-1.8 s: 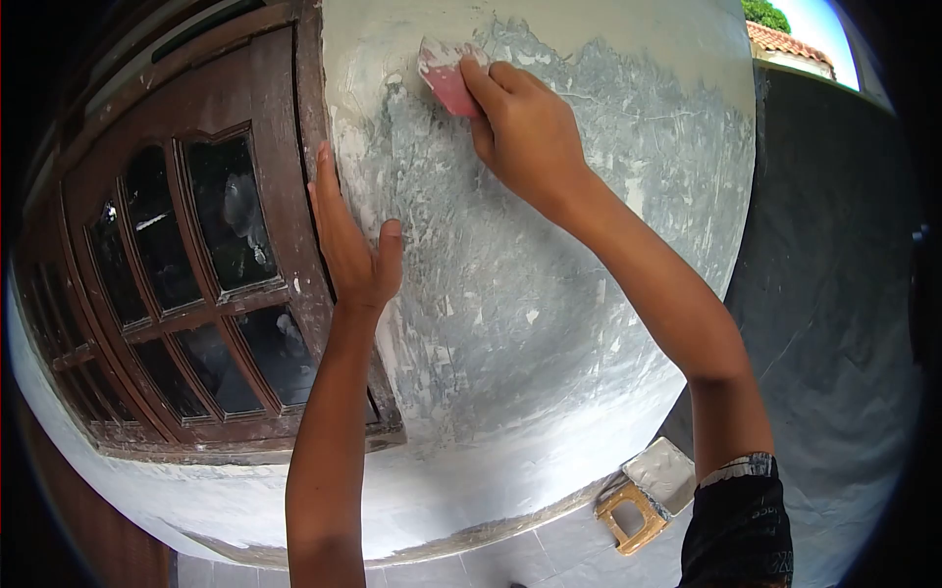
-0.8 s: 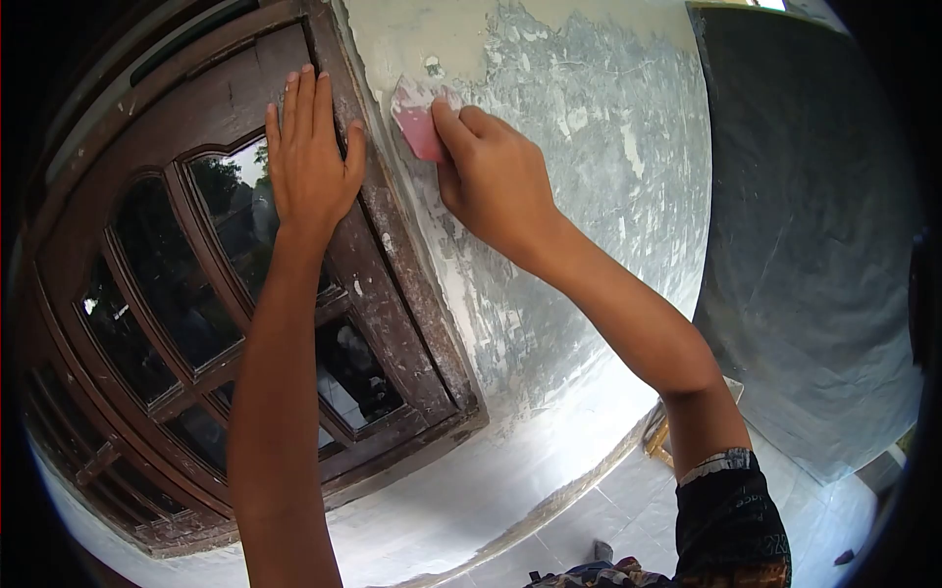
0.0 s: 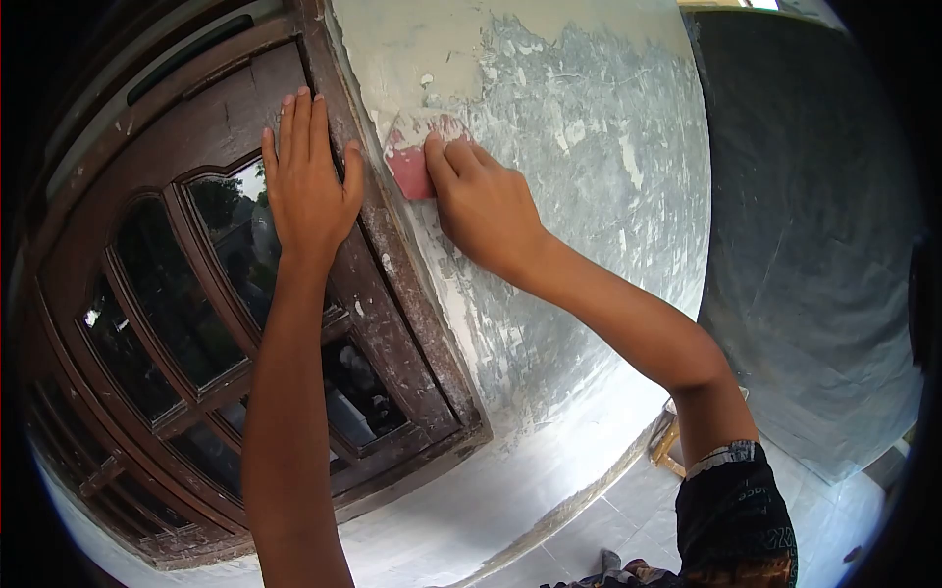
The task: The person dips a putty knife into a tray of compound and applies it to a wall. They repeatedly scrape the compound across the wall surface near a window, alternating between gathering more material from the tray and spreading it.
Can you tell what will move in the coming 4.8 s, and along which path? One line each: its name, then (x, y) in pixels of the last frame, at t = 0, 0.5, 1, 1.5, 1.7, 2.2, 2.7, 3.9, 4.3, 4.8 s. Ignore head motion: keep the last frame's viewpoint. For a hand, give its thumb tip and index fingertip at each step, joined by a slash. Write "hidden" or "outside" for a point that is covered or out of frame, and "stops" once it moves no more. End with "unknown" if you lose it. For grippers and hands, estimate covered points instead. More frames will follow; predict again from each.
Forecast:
pink plastic putty scraper: (421, 156) (436, 177) (431, 191) (441, 177) (465, 70) (464, 76) (454, 91) (451, 163) (449, 152) (429, 204)
right hand: (451, 190)/(432, 144) (462, 208)/(448, 167) (463, 209)/(447, 167) (475, 203)/(456, 159) (493, 104)/(484, 67) (493, 111)/(484, 75) (482, 127)/(471, 85) (482, 197)/(466, 159) (475, 176)/(462, 134) (462, 213)/(448, 168)

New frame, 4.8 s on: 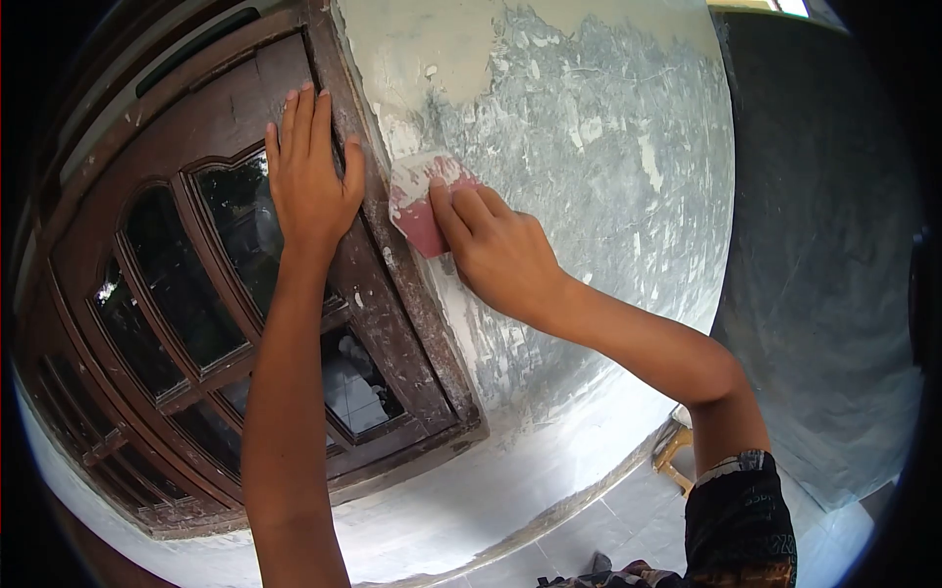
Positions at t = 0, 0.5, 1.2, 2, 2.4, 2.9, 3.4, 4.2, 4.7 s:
pink plastic putty scraper: (430, 200) (428, 200) (464, 69) (417, 175) (457, 86) (480, 9) (422, 173) (480, 47) (541, 250)
right hand: (464, 210)/(450, 163) (464, 215)/(442, 162) (489, 104)/(484, 61) (445, 209)/(429, 159) (482, 120)/(476, 76) (494, 39)/(494, 15) (461, 206)/(437, 153) (500, 98)/(491, 57) (545, 286)/(540, 271)

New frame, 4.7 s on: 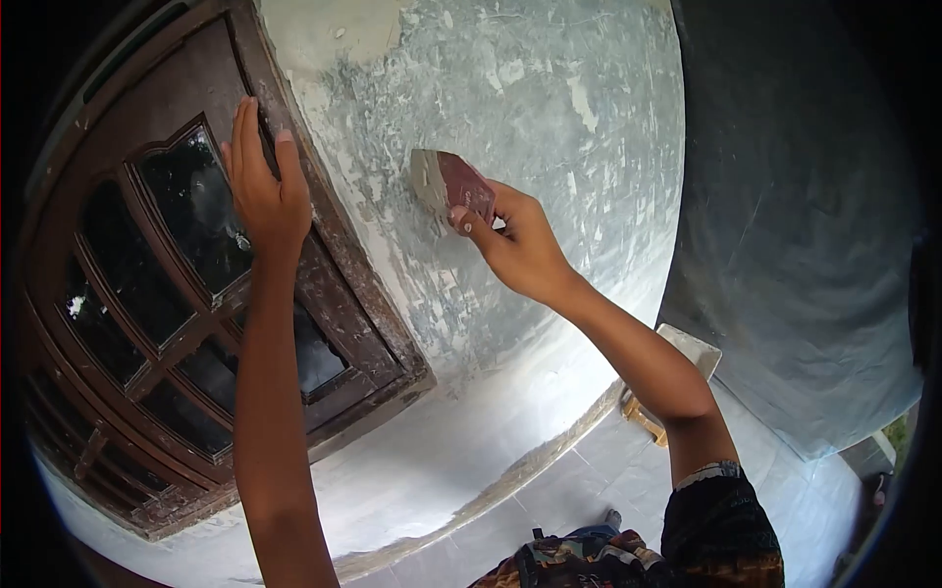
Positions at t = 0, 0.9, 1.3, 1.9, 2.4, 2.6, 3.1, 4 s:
pink plastic putty scraper: (452, 187) (698, 303) (702, 309) (666, 365) (656, 394) (674, 384) (690, 369) (663, 361)
left hand: (285, 133)/(258, 99) (667, 280)/(656, 256) (673, 284)/(668, 272) (651, 337)/(646, 335) (648, 346)/(641, 345) (649, 348)/(642, 347) (653, 352)/(645, 352) (652, 358)/(643, 359)
right hand: (457, 221)/(454, 208) (703, 302)/(697, 309) (704, 311)/(698, 314) (667, 370)/(667, 370) (660, 396)/(660, 398) (675, 387)/(673, 390) (692, 372)/(690, 369) (668, 364)/(666, 365)

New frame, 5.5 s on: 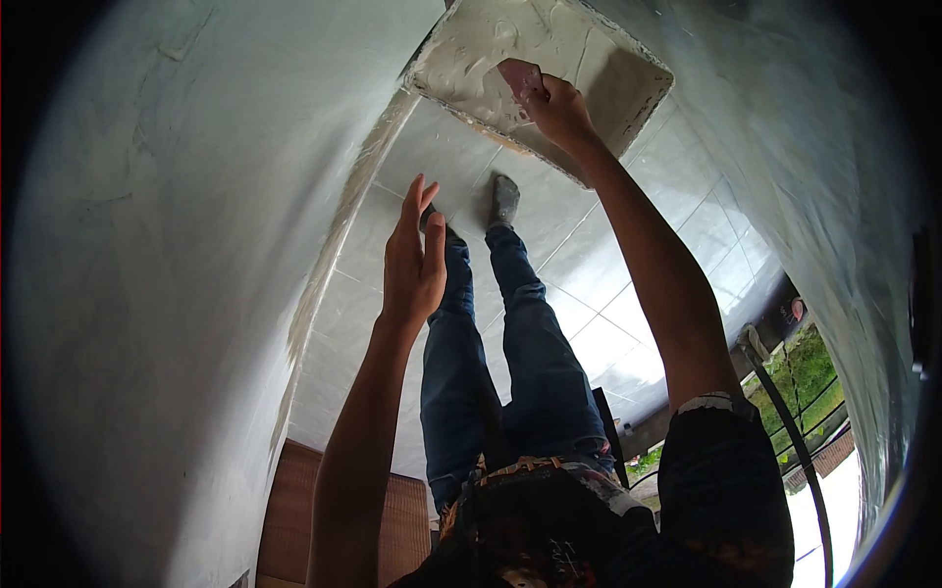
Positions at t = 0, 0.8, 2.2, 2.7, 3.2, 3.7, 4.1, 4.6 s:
pink plastic putty scraper: (514, 87) (542, 92) hidden hidden hidden hidden hidden hidden
right hand: (519, 90)/(528, 92) (557, 92)/(549, 90) unknown

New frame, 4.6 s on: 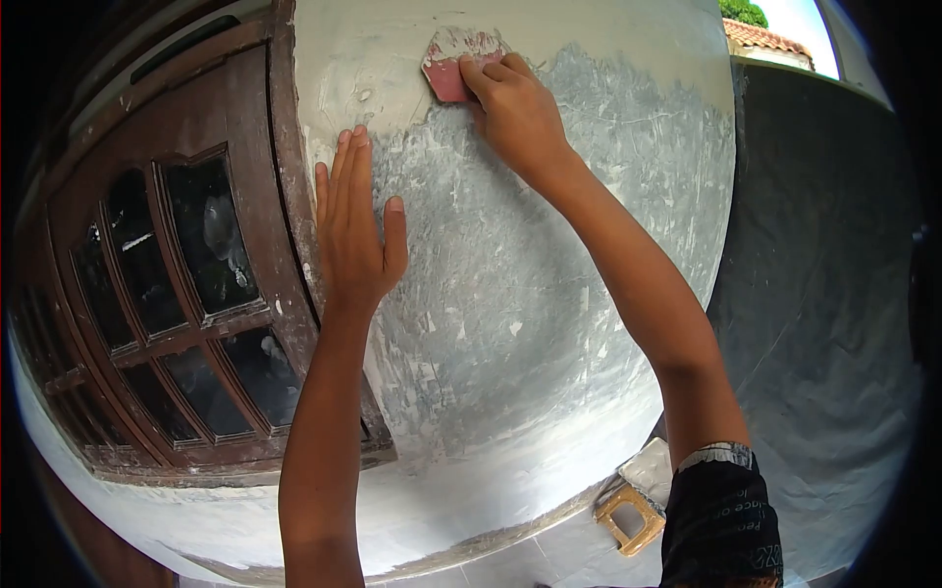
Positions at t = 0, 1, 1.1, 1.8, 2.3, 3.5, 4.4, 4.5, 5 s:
pink plastic putty scraper: (459, 65) (449, 135) (456, 125) (493, 69) (498, 63) (471, 137) (461, 147) (465, 125) (450, 121)
right hand: (479, 104)/(460, 69) (474, 168)/(456, 136) (481, 162)/(463, 124) (509, 102)/(500, 75) (513, 98)/(504, 72) (488, 176)/(476, 139) (483, 167)/(473, 129) (480, 171)/(465, 127) (475, 161)/(463, 122)

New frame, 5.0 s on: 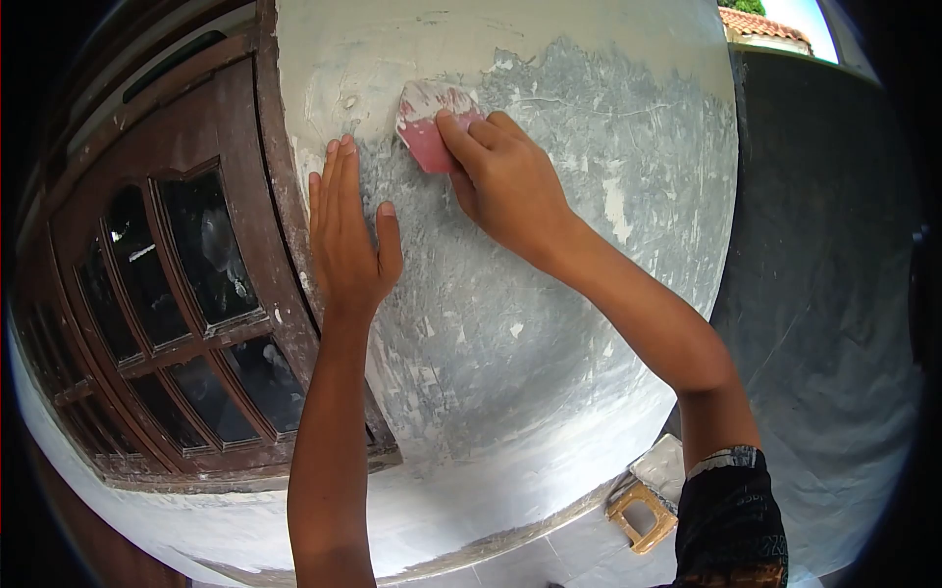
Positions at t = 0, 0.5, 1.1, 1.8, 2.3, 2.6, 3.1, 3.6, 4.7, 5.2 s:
pink plastic putty scraper: (436, 123) (441, 71) (433, 106) (433, 178) (433, 166) (465, 50) (439, 168) (426, 126) (581, 279) (681, 314)
right hand: (464, 162)/(448, 124) (465, 102)/(456, 69) (458, 139)/(444, 103) (461, 211)/(440, 171) (463, 197)/(441, 159) (487, 87)/(481, 54) (470, 204)/(450, 167) (448, 162)/(439, 123) (593, 288)/(578, 295) (691, 321)/(679, 322)

